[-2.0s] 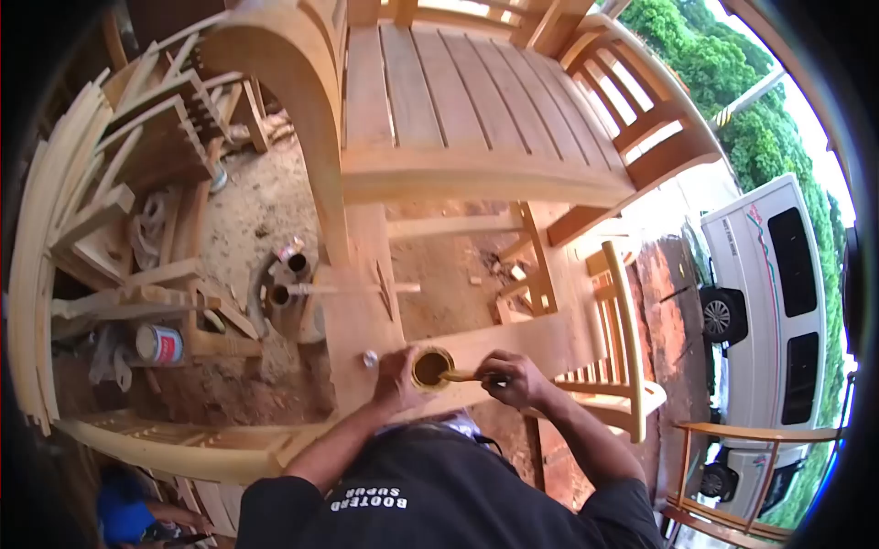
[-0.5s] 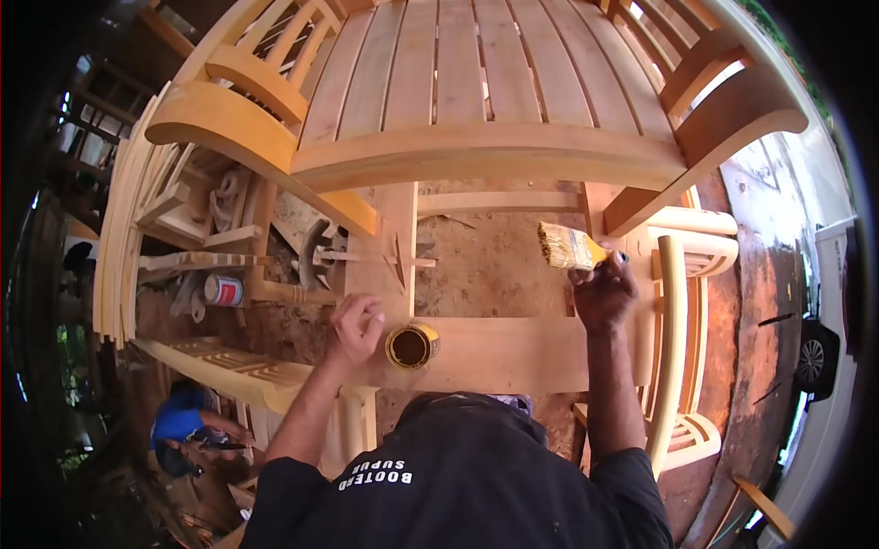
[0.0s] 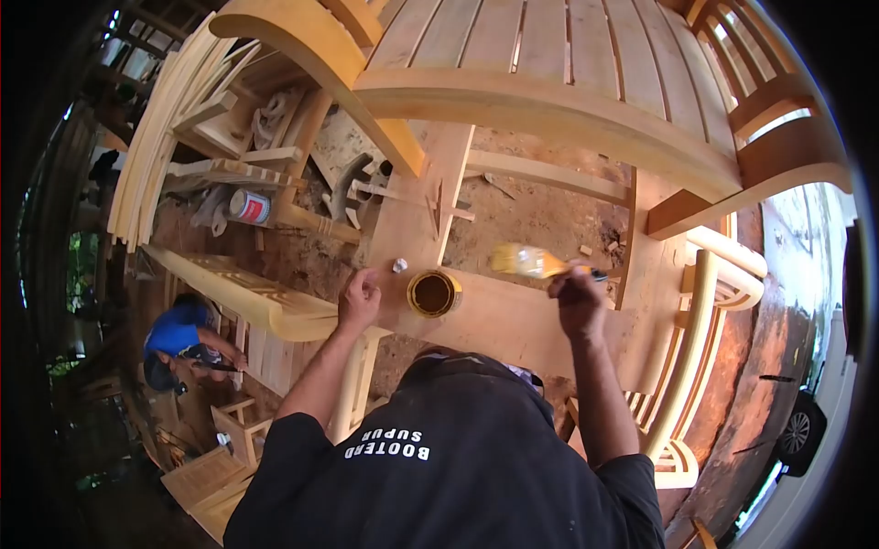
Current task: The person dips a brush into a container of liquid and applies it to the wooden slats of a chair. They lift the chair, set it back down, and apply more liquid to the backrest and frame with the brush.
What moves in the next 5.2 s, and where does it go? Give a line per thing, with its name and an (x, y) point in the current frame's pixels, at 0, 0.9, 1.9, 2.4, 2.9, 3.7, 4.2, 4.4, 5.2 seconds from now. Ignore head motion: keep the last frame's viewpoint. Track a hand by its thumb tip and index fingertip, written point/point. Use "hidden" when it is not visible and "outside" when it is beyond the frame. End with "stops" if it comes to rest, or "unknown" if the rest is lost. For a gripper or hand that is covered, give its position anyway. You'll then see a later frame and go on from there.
yellow-handled paintbrush: (541, 265) (449, 295) (449, 295) (449, 295) (449, 295) (449, 295) (477, 311) (508, 331) (509, 336)
open can of brown wood stain: (434, 294) (434, 294) (434, 294) (434, 294) (434, 294) (436, 298) (458, 315) (489, 329) (494, 332)
bunch of thin wooden sticks: (429, 206) (429, 206) (406, 231) (364, 191) (388, 170) hidden hidden hidden hidden
left hand: (374, 288)/(373, 271) (392, 251)/(385, 229) (409, 238)/(407, 224) (359, 202)/(352, 201) (385, 178)/(377, 173) (424, 320)/(438, 257) (448, 334)/(486, 291) (476, 354)/(521, 312) (425, 183)/(428, 181)
right hand: (577, 271)/(569, 262) (511, 315)/(511, 307) (520, 355)/(524, 349) (509, 353)/(515, 349) (516, 380)/(523, 378) (509, 346)/(516, 340) (531, 391)/(540, 388) (561, 386)/(565, 380) (663, 341)/(658, 331)

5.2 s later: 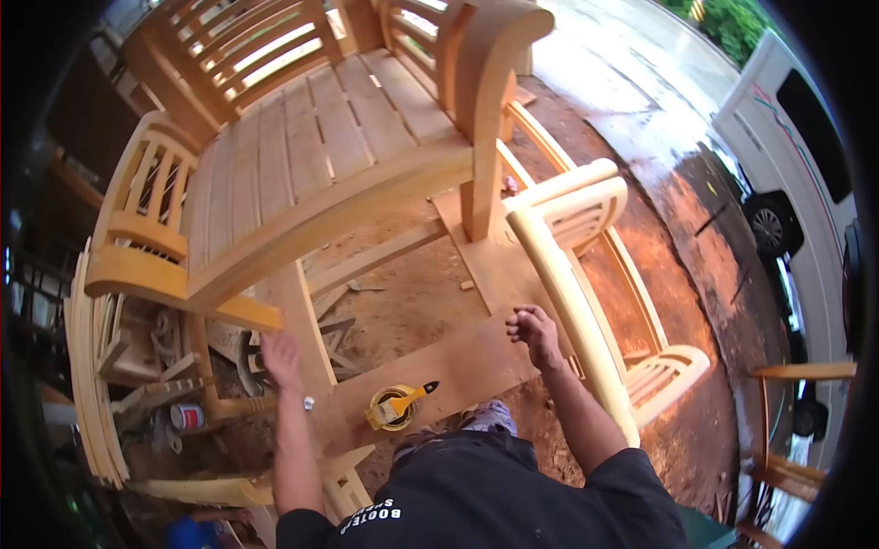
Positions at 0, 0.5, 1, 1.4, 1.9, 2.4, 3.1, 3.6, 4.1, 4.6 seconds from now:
slatted wooden armchair: (309, 144) (309, 144) (305, 146) (310, 160) (313, 172) (317, 184) (323, 199) (334, 226) (347, 271) (328, 249)
left hand: (263, 336)/(272, 331) (208, 312)/(237, 287) (200, 300)/(215, 277) (205, 319)/(221, 297) (207, 329)/(222, 307) (207, 349)/(221, 324) (215, 378)/(229, 350) (227, 424)/(246, 391) (240, 455)/(259, 426) (268, 456)/(289, 441)
right hand: (522, 313)/(516, 308) (468, 164)/(442, 171) (471, 156)/(446, 149) (485, 175)/(458, 168) (490, 188)/(461, 186) (508, 213)/(476, 201) (522, 242)/(489, 226) (555, 295)/(521, 269) (579, 332)/(526, 316) (492, 383)/(488, 373)

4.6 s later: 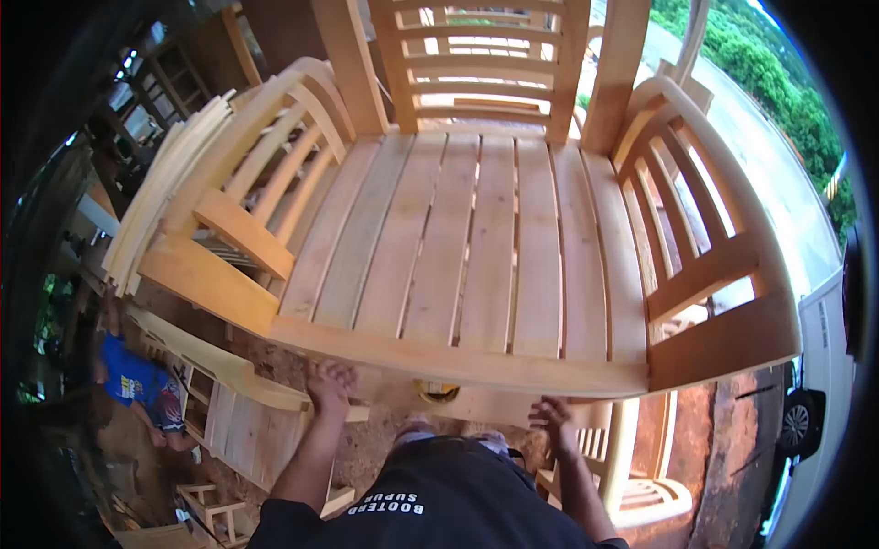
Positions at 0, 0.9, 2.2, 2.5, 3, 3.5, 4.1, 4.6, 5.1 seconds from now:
yellow-handled paintbrush: (445, 387) (451, 381) (383, 231) (359, 106) (329, 115) (340, 121) (338, 126) (337, 131) (320, 98)
left hand: (307, 357)/(332, 357) (345, 426)/(345, 424) (278, 364)/(275, 359) (308, 321)/(308, 315) (313, 312)/(308, 302) (313, 317)/(309, 305) stops
right hand: (542, 406)/(540, 399) (482, 378)/(477, 383) (491, 234)/(501, 226) (387, 91)/(401, 87) (335, 111)/(344, 104) (342, 123)/(346, 116) (341, 126)/(342, 122) (344, 132)/(345, 127) (329, 101)/(329, 95)

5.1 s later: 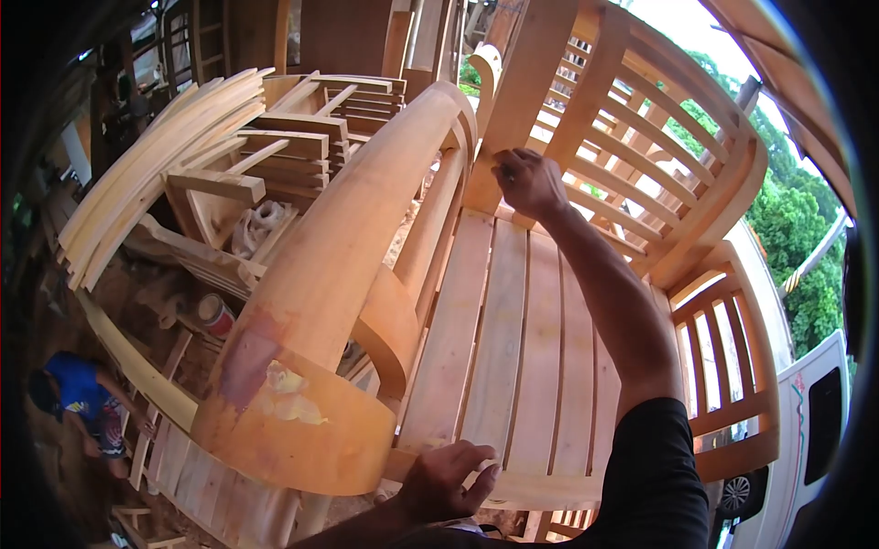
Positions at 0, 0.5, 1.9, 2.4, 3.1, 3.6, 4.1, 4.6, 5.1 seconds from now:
yellow-handled paintbrush: (494, 162) (473, 218) (513, 135) (510, 143) (498, 220) (500, 219) (529, 143) (534, 149) (523, 215)
right hand: (499, 169)/(501, 161) (475, 226)/(476, 220) (504, 156)/(504, 136) (502, 144)/(505, 141) (498, 223)/(501, 218) (502, 226)/(502, 219) (529, 165)/(531, 154) (539, 154)/(541, 150) (521, 228)/(525, 220)

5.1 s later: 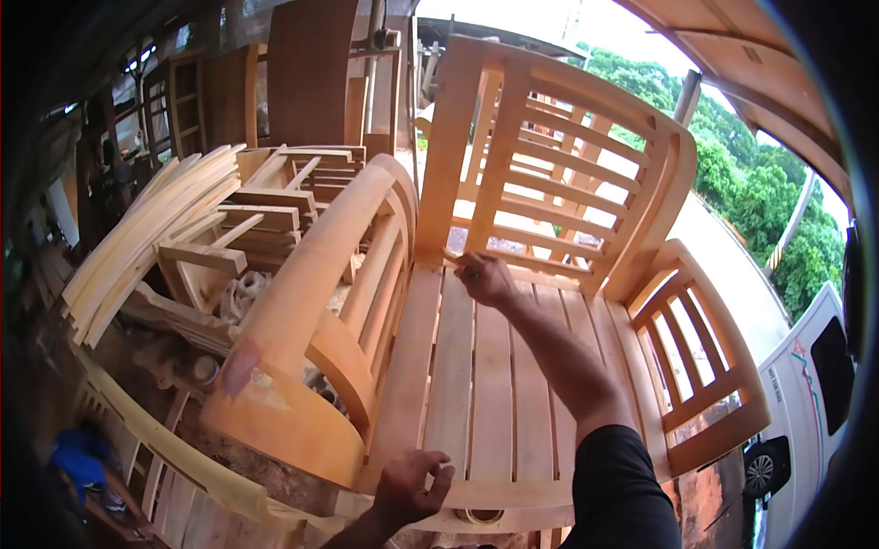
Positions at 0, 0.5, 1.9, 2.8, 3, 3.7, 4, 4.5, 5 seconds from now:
yellow-handled paintbrush: (457, 261) (589, 288) (624, 409) (686, 385) (682, 360) (551, 348) (577, 331) (602, 324) (615, 349)
open can of brown wood stain: (481, 515) (481, 515) outside (547, 397) (545, 385) (534, 370) stops
left hand: (449, 469)/(444, 461) (429, 527)/(427, 520) outside/(375, 538) (573, 421)/(571, 321) (570, 406)/(564, 317) (542, 399)/(509, 333) (497, 349)/(469, 315) (510, 377)/(490, 342) (488, 447)/(488, 422)
right hand: (458, 272)/(460, 265) (600, 294)/(594, 280) (641, 413)/(634, 405) (714, 378)/(705, 373) (715, 346)/(703, 340) (552, 341)/(559, 341) (589, 308)/(592, 315) (620, 297)/(621, 305) (634, 348)/(628, 340)

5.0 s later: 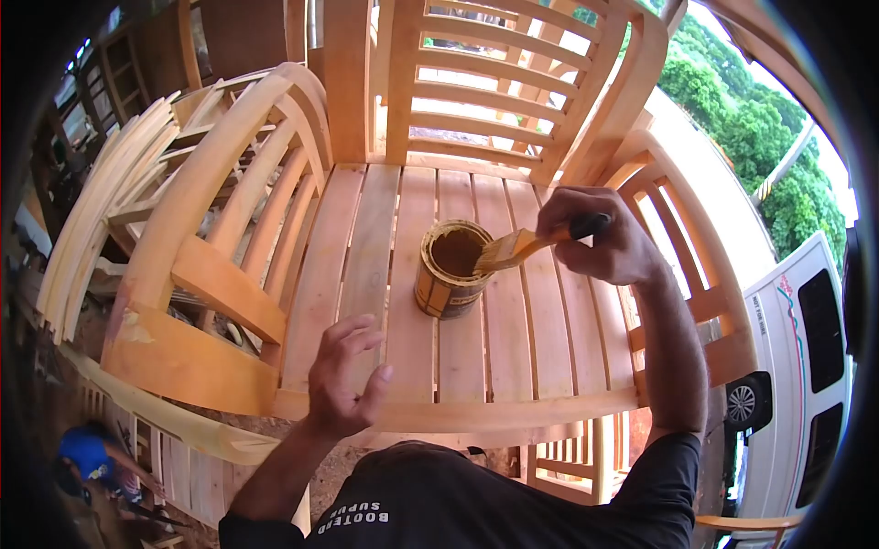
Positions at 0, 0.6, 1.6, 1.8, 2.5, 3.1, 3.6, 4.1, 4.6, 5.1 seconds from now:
yellow-handled paintbrush: (533, 243) (504, 77) outside outside outside outside outside (320, 22) outside outside
left hand: (380, 366)/(374, 337) (334, 385)/(326, 363) (330, 376)/(316, 352) (331, 376)/(318, 350) (335, 373)/(320, 349) (333, 373)/(316, 349) (322, 376)/(310, 351) (329, 372)/(317, 350) stops
right hand: (561, 243)/(551, 232) (534, 62)/(524, 64) outside outside outside outside outside (311, 21)/(324, 12) (308, 9)/outside outside

